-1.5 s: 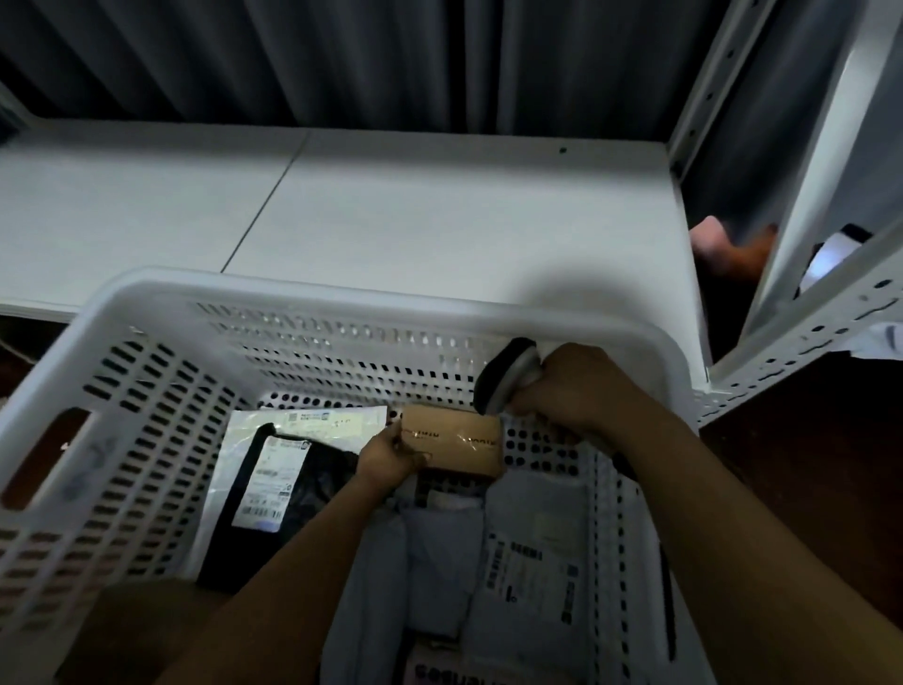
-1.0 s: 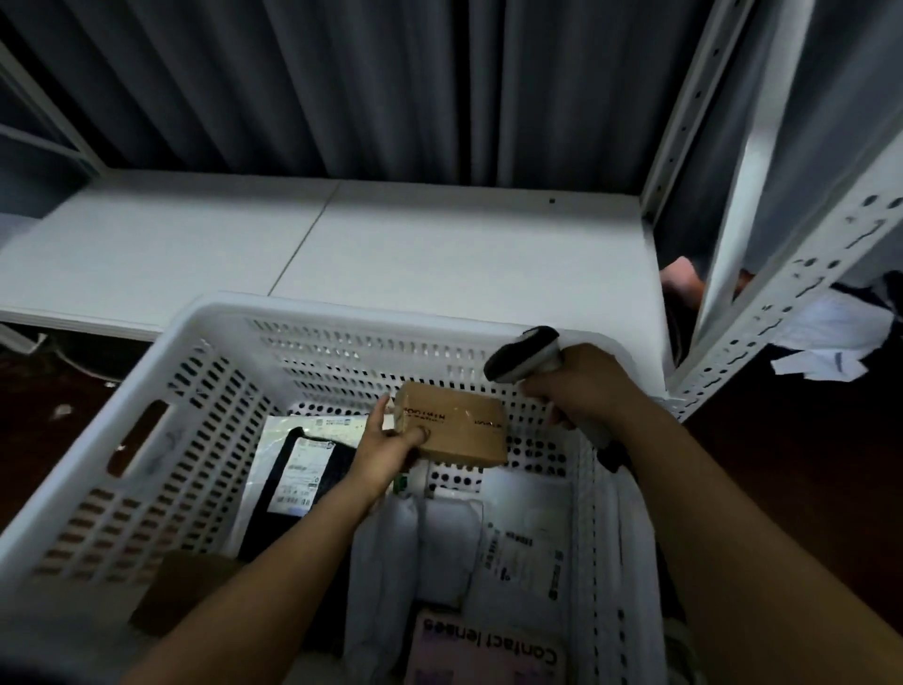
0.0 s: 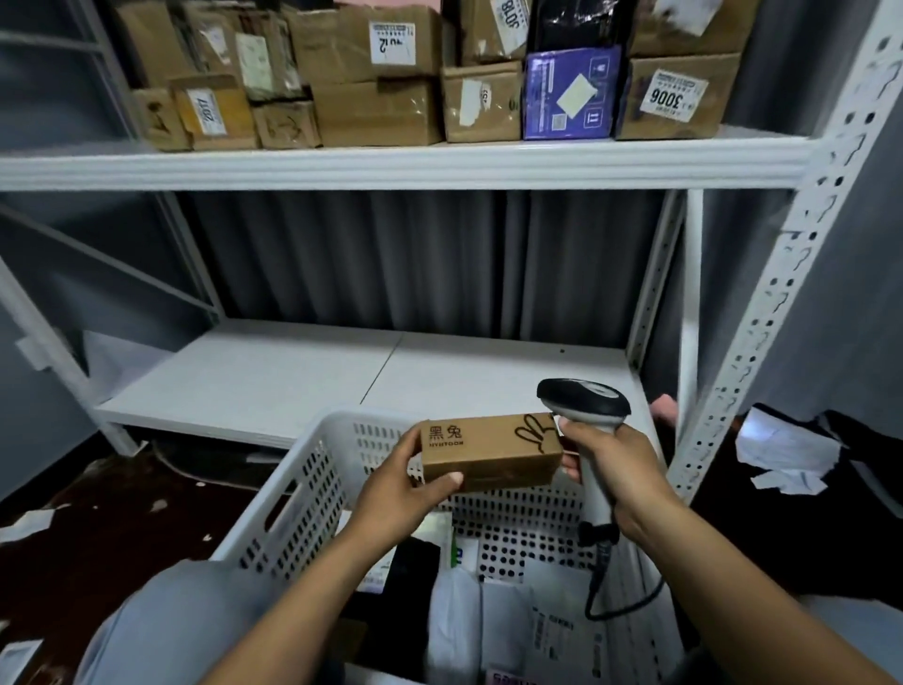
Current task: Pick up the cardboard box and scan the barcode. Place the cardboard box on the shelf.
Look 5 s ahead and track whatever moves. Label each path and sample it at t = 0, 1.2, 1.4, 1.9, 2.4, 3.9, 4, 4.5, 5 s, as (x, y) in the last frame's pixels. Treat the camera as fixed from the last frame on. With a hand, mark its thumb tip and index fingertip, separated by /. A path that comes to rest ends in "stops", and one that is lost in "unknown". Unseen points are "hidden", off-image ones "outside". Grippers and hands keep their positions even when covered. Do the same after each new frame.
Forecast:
small printed cardboard box: (491, 451) (391, 416) (401, 412) (411, 410) (491, 423) outside outside outside outside
handheld barcode scanner: (584, 403) (554, 414) (556, 413) (555, 403) (590, 373) outside outside outside outside
left hand: (458, 473)/(440, 420) (374, 452)/(339, 406) (380, 450)/(345, 405) (393, 444)/(358, 401) (444, 404)/(422, 373) outside outside outside outside
right hand: (559, 420)/(559, 419) (554, 454)/(569, 463) (559, 453)/(581, 467) (557, 443)/(576, 455) (561, 405)/(565, 390) outside outside outside outside

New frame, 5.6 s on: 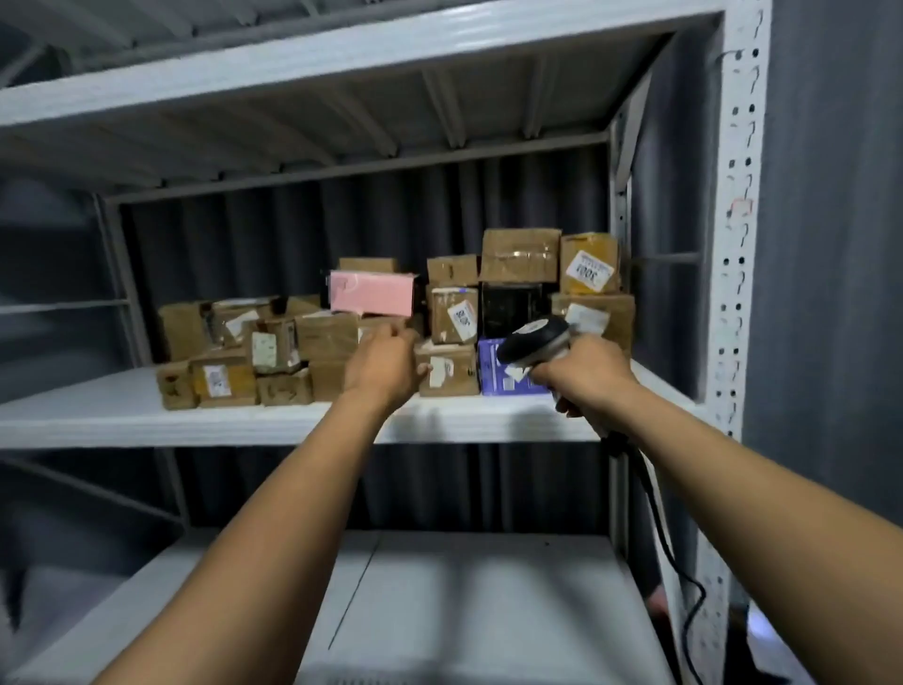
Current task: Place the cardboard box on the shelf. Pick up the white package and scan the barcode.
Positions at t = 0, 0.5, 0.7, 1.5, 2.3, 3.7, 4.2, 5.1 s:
handheld barcode scanner: (535, 342) (546, 675) outside outside outside outside outside outside
left hand: (427, 364)/(415, 342) (445, 684)/(433, 645) outside outside outside outside outside outside
right hand: (536, 376)/(546, 384) outside outside outside outside outside outside outside

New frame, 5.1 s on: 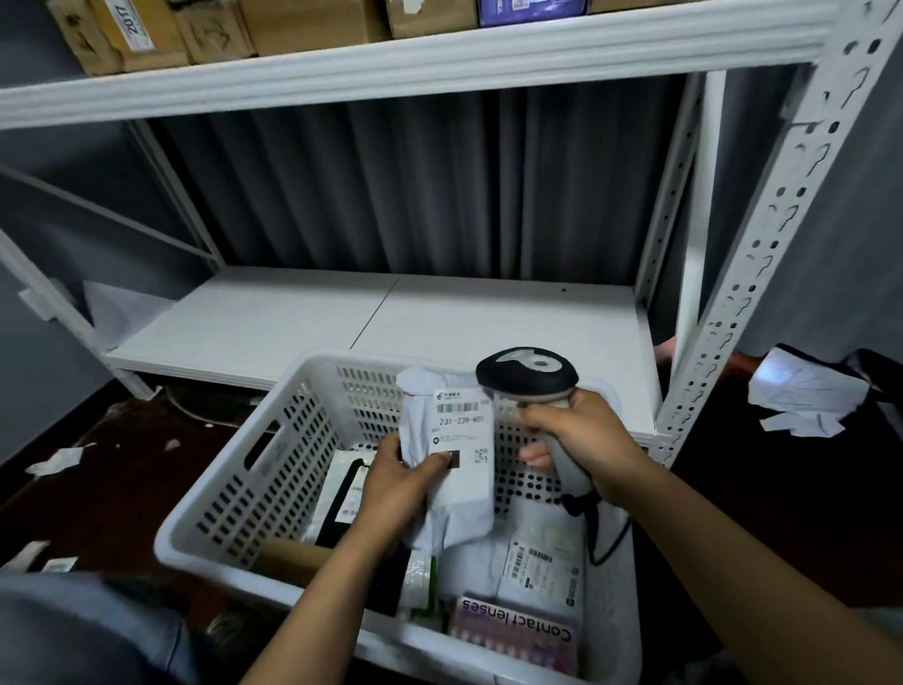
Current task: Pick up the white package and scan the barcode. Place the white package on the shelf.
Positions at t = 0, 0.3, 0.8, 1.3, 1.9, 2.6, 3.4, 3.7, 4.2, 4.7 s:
white plastic mailer package: (449, 456) (419, 449) (426, 447) (431, 426) (277, 269) outside outside outside outside outside
handheld barcode scanner: (528, 374) (526, 382) (537, 374) (518, 359) (440, 179) outside outside outside outside outside
left hand: (448, 456)/(428, 438) (423, 451)/(408, 436) (431, 452)/(415, 437) (411, 403)/(397, 405) (343, 298)/(342, 256) outside outside outside outside outside
right hand: (514, 415)/(514, 412) (530, 423)/(540, 438) (541, 418)/(547, 431) (508, 406)/(504, 405) (400, 249)/(393, 232) outside outside outside outside outside

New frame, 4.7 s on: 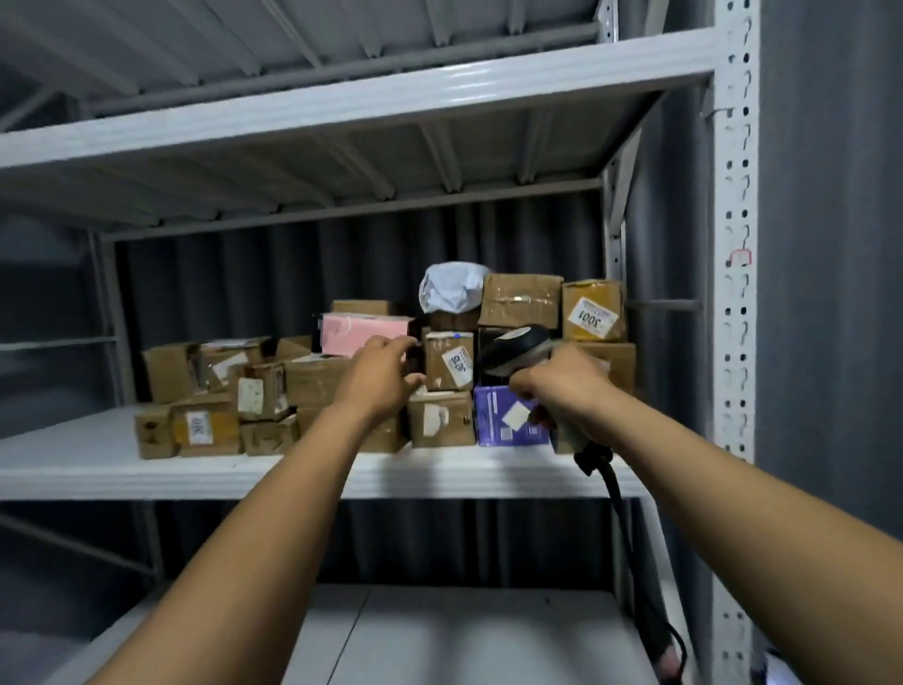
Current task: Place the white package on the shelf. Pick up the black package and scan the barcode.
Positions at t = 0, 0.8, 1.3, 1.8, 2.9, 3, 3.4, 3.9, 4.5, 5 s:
handheld barcode scanner: (515, 350) outside outside outside outside outside outside outside outside outside
left hand: (420, 377)/(413, 338) outside outside outside outside outside outside outside outside outside
right hand: (515, 388)/(523, 392) outside outside outside outside outside outside outside outside outside

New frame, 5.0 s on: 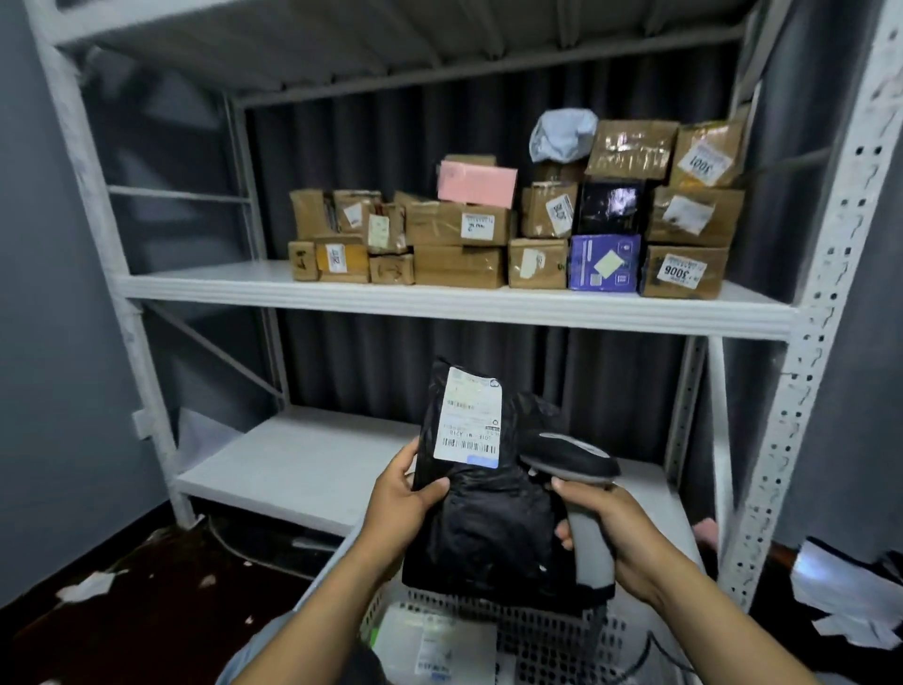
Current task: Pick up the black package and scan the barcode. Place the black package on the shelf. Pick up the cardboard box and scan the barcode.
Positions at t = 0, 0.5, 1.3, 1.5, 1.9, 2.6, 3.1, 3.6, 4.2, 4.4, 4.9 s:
black plastic mailer package: (494, 487) (393, 352) (428, 434) (481, 453) (559, 464) (583, 504) stops
plain taped cardboard box: outside outside outside outside outside outside outside outside outside outside (468, 579)
handheld barcode scanner: (569, 458) (471, 304) (498, 389) (557, 422) (639, 459) (633, 483) (563, 530) (492, 632) (511, 627) (506, 628) (534, 550)
left hand: (445, 487)/(437, 439) (368, 368)/(350, 333) (387, 430)/(389, 412) (444, 450)/(446, 435) (531, 463)/(531, 453) (552, 500)/(542, 482) (475, 576)/(477, 562) outside/(383, 668) outside/(385, 644) outside/(383, 637) (471, 590)/(440, 539)
right hand: (547, 485)/(543, 490) (441, 323)/(445, 333) (487, 414)/(495, 412) (549, 443)/(557, 439) (631, 476)/(640, 482) (629, 499)/(644, 506) (565, 552)/(570, 547) (490, 662)/(501, 661) (504, 649)/(513, 653) (500, 651)/(509, 657) (521, 570)/(521, 566)

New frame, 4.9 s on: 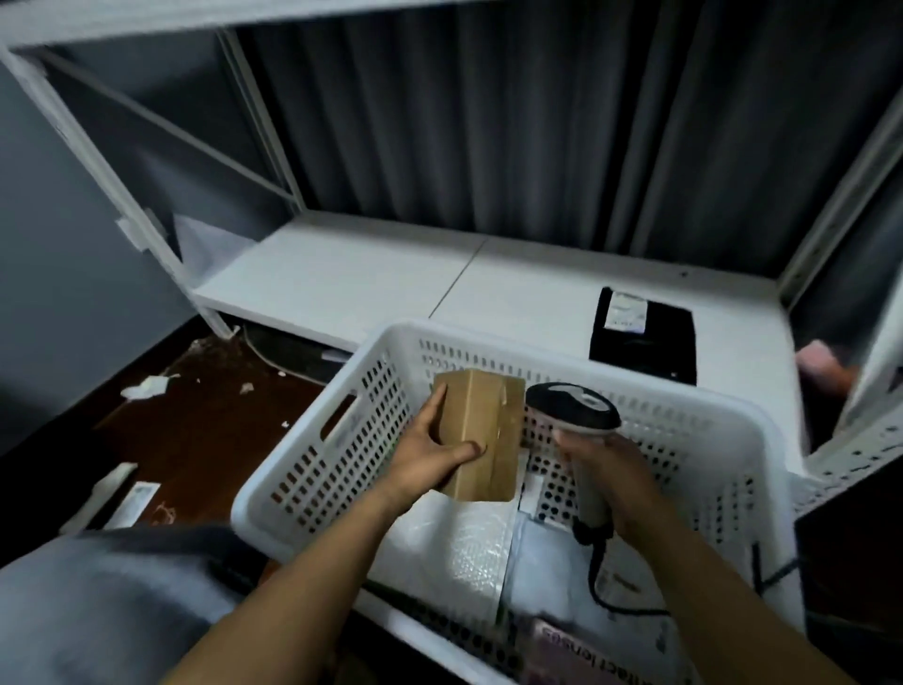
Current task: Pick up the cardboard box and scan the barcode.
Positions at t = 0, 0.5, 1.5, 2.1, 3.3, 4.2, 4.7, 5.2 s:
plain taped cardboard box: (478, 434) (522, 395) (524, 393) (523, 369) (434, 345) (545, 386) (601, 300) (573, 250)
handheld barcode scanner: (571, 408) (664, 352) (649, 365) (615, 381) (646, 398) (750, 332) (746, 313) (704, 240)
left hand: (479, 449)/(445, 383) (489, 405)/(473, 327) (495, 428)/(478, 358) (501, 414)/(473, 384) (448, 416)/(414, 367) (512, 392)/(520, 394) (576, 304)/(561, 299) (525, 237)/(543, 252)
right hand: (549, 433)/(551, 425) (618, 407)/(608, 362) (613, 407)/(603, 384) (581, 421)/(580, 399) (640, 446)/(657, 473) (738, 375)/(744, 390) (728, 343)/(737, 351) (691, 278)/(698, 287)

